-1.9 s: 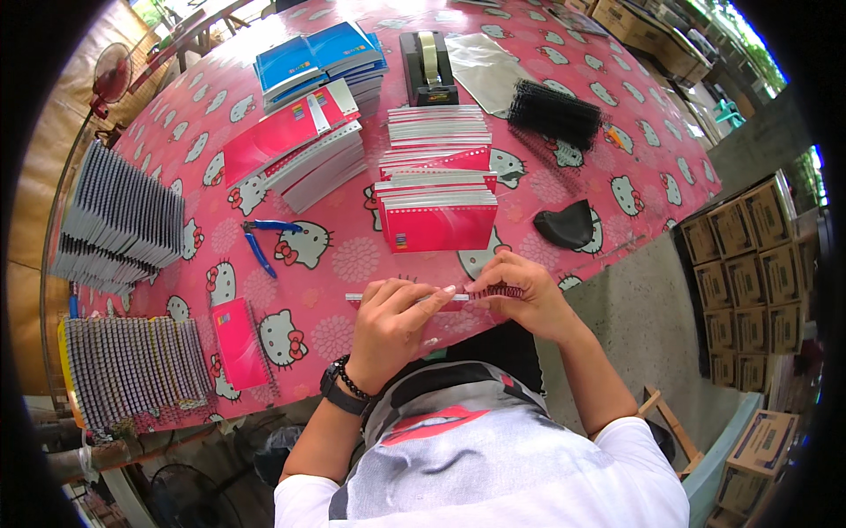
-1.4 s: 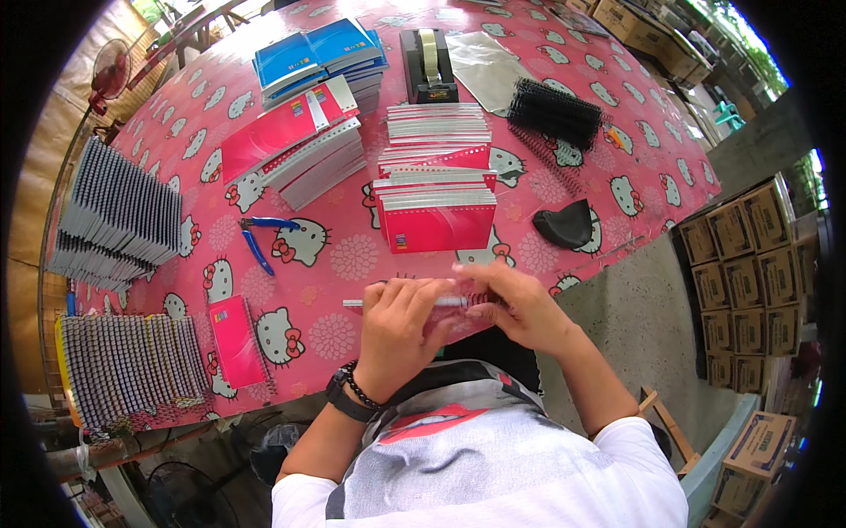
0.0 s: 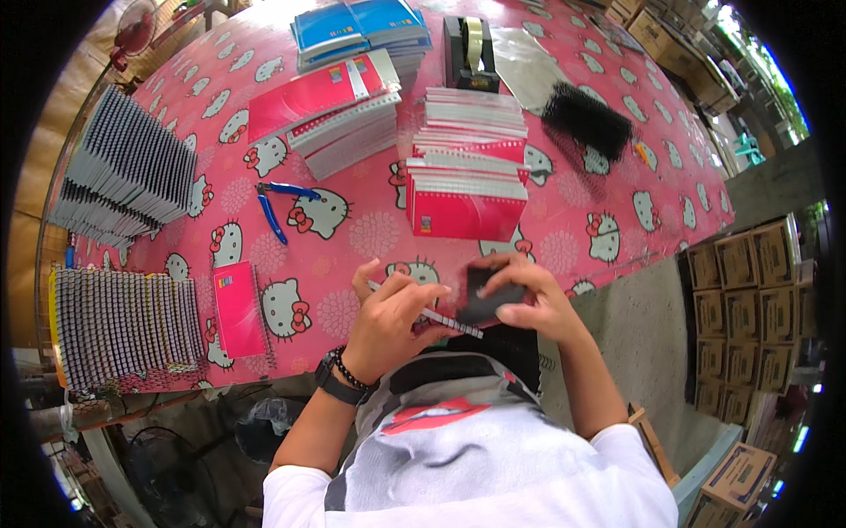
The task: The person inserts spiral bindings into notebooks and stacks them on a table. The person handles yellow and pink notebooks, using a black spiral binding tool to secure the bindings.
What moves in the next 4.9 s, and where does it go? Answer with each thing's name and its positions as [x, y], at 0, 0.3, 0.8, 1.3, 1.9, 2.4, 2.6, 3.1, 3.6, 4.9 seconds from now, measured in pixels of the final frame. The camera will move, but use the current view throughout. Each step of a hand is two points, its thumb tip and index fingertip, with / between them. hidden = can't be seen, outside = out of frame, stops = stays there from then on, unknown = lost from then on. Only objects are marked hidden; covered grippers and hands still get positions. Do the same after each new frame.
black spiral binding tool: [492, 296] [492, 319] [468, 308] [442, 274] [593, 235] stops
pink notebook: [423, 313] [426, 308] [427, 303] [451, 310] [464, 303] [444, 307] [437, 313] [394, 328] [237, 305] [239, 309]
pink notebook: [467, 216] [467, 216] [467, 216] [467, 216] [467, 216] [467, 216] [467, 216] [467, 216] [472, 194] [417, 276]
black spiral coil: [476, 333] [461, 320] [439, 302] [458, 306] [474, 290] [447, 293] [439, 295] [332, 307] [268, 313] [263, 315]
left hand: [450, 332]/[447, 295] [443, 308]/[404, 249] [431, 316]/[408, 291] [427, 315]/[411, 294] [435, 293]/[424, 274] [441, 307]/[431, 290] [438, 310]/[426, 293] [393, 316]/[368, 300] [232, 318]/[193, 314] [432, 286]/[456, 264]
right hand: [510, 339]/[485, 310] [506, 343]/[477, 307] [489, 333]/[467, 301] [457, 307]/[446, 277] [590, 249]/[607, 227] [432, 309]/[441, 286] [427, 309]/[438, 286] [396, 326]/[376, 298] [504, 186]/[512, 165] [603, 161]/[600, 131]

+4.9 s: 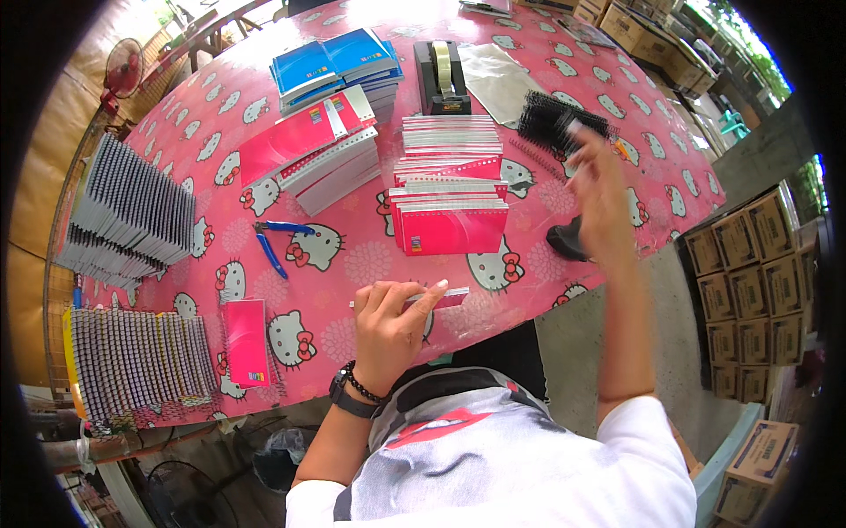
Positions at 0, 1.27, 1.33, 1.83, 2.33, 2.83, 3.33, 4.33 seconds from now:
black spiral binding tool: [568, 240] [568, 240] [568, 240] [568, 240] [569, 248] [494, 295] [485, 303] [538, 239]
pink notebook: [412, 300] [426, 311] [425, 313] [422, 317] [422, 320] [427, 321] [439, 317] [442, 314]
black spiral coil: hidden [506, 300] [503, 304] [499, 323] [507, 338] [491, 343] [483, 327] [447, 304]
left hand: [427, 307]/[446, 285] [440, 315]/[454, 299] [439, 316]/[454, 299] [471, 330]/[470, 310] [455, 336]/[440, 317] [451, 338]/[439, 319] [439, 328]/[406, 298] [435, 318]/[409, 292]
right hand: [578, 167]/[572, 138] [506, 302]/[499, 294] [507, 307]/[497, 295] [511, 309]/[506, 264] [562, 278]/[563, 243] [496, 334]/[484, 301] [487, 329]/[470, 299] [538, 272]/[539, 221]

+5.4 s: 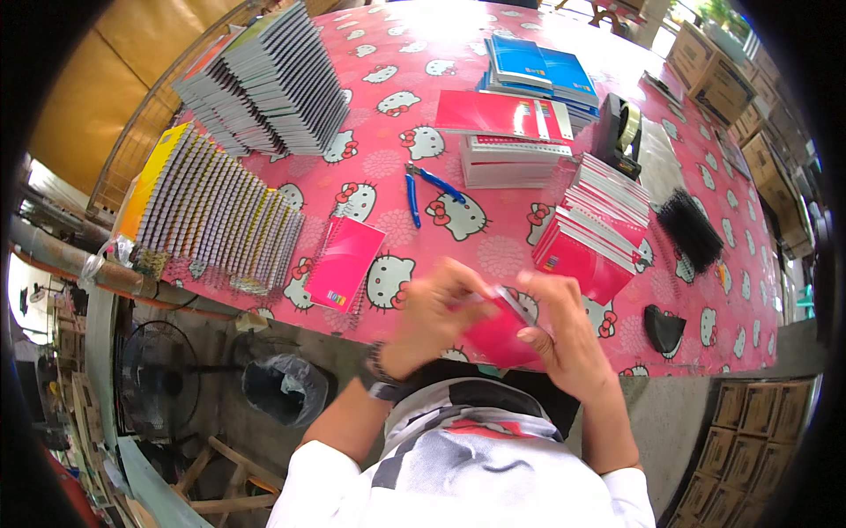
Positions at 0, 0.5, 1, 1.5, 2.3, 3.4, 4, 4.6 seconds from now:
black spiral binding tool: [664, 330] [664, 330] [664, 330] [664, 330] [664, 330] [589, 362] [577, 316] [553, 313]
pink notebook: [500, 330] [343, 257] [334, 259] stops
pink notebook: [583, 267] [588, 253] [540, 304] [533, 311] [535, 312] [531, 325] [537, 331] [537, 332]
black spiral coil: [516, 306] [354, 272] stops
black spiral coil: hidden hidden hidden [647, 303] [584, 346] [589, 393] [557, 353] [545, 334]
left hand: [484, 299]/[476, 286] [380, 222]/[364, 190] [537, 314]/[567, 299] [540, 325]/[567, 311] [564, 348]/[577, 328] [539, 355]/[554, 313] [531, 340]/[517, 304] [526, 335]/[516, 301]
right hand: [526, 322]/[535, 282] [613, 262]/[623, 245] [641, 265]/[643, 250] [645, 301]/[647, 278] [585, 348]/[593, 314] [580, 386]/[573, 352] [570, 348]/[565, 325] [550, 328]/[552, 300]

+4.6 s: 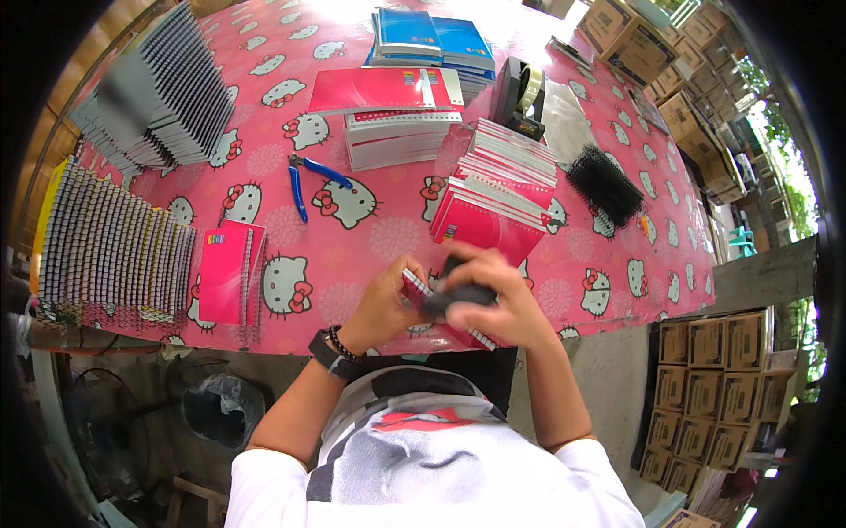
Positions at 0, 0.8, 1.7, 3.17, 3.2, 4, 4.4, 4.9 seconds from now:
black spiral binding tool: [457, 292] [587, 287] stops
pink notebook: [447, 312] [485, 315] [370, 288] [226, 261] stops
pink notebook: [486, 234] [486, 234] [486, 234] [491, 220] [489, 220] [432, 276] [427, 275] [431, 282]
black spiral coil: [456, 313] [498, 308] [372, 264] [252, 261] stops
left hand: [438, 316]/[419, 283] [460, 307]/[452, 286] [314, 262]/[308, 241] [296, 258]/[229, 203] [315, 258]/[245, 199] [414, 289]/[445, 277] [418, 283]/[446, 269] [429, 287]/[459, 274]
right hand: [457, 308]/[457, 277] [507, 310]/[530, 280] [495, 286]/[524, 233] [512, 222]/[521, 206] [510, 227]/[517, 211] [591, 191]/[603, 171] [577, 209]/[598, 183] [594, 216]/[598, 196]

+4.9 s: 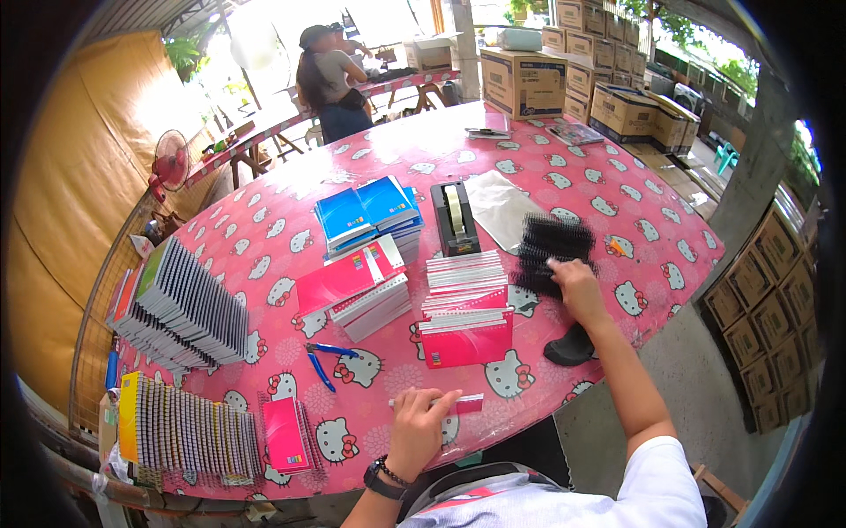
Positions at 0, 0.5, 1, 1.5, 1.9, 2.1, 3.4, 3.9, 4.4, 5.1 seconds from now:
black spiral binding tool: [570, 346] [570, 346] [570, 346] [570, 346] [570, 346] [570, 346] [535, 391] [492, 421] [479, 406] [466, 397]
pink notebook: [439, 405] [442, 404] [440, 404] [440, 405] [439, 403] [439, 404] [444, 420] [444, 422] [443, 415] [455, 420]
black spiral coil: hidden [513, 357] [506, 390] [503, 383] [499, 396] [503, 385] [515, 426] [524, 441] [495, 428] [470, 421]
left hand: [438, 409]/[456, 391] [456, 411]/[468, 391] [457, 406]/[465, 391] [457, 409]/[463, 396] [457, 407]/[462, 395] [456, 407]/[463, 395] [466, 434]/[456, 421] [469, 432]/[464, 413] [457, 419]/[412, 381] [456, 423]/[437, 409]
right hand: [558, 278]/[551, 260] [511, 365]/[504, 335] [503, 400]/[492, 388] [503, 396]/[492, 384] [504, 404]/[493, 395] [505, 396]/[494, 385] [554, 418]/[519, 386] [510, 426]/[489, 410] [505, 398]/[485, 400] [477, 401]/[477, 389]

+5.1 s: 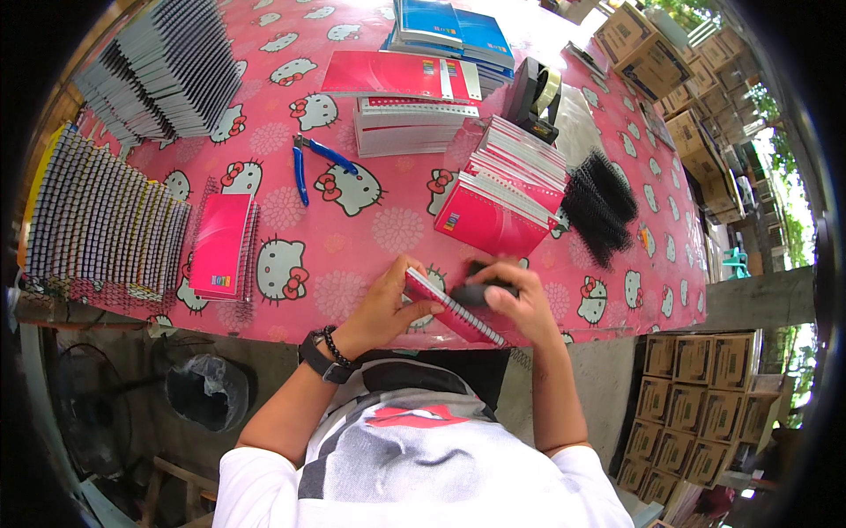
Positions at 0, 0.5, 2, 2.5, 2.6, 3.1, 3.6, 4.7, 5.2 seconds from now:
black spiral binding tool: [484, 288] [480, 278] [479, 274] [478, 284] [510, 308] [654, 326] [654, 326] [527, 307] [581, 306]
pink notebook: [452, 308] [458, 311] [391, 316] [229, 245] [231, 249] [220, 256] stops
pink notebook: [490, 223] [490, 223] [490, 223] [490, 223] [490, 223] [495, 224] [462, 237] [452, 252] [450, 258]
black spiral coil: [469, 318] [465, 310] [377, 290] [250, 254] stops
left hand: [437, 308]/[424, 280] [438, 306]/[427, 282] [382, 291]/[370, 275] [262, 231]/[243, 192] [266, 239]/[242, 193] [494, 230]/[512, 208] [466, 246]/[476, 237] [459, 265]/[478, 253] [454, 267]/[481, 254]
right hand: [486, 297]/[480, 282] [483, 302]/[467, 277] [386, 302]/[393, 269] [428, 325]/[432, 288] [453, 335]/[461, 301] [553, 243]/[571, 227] [568, 233]/[570, 222] [493, 315]/[516, 275] [461, 304]/[498, 255]

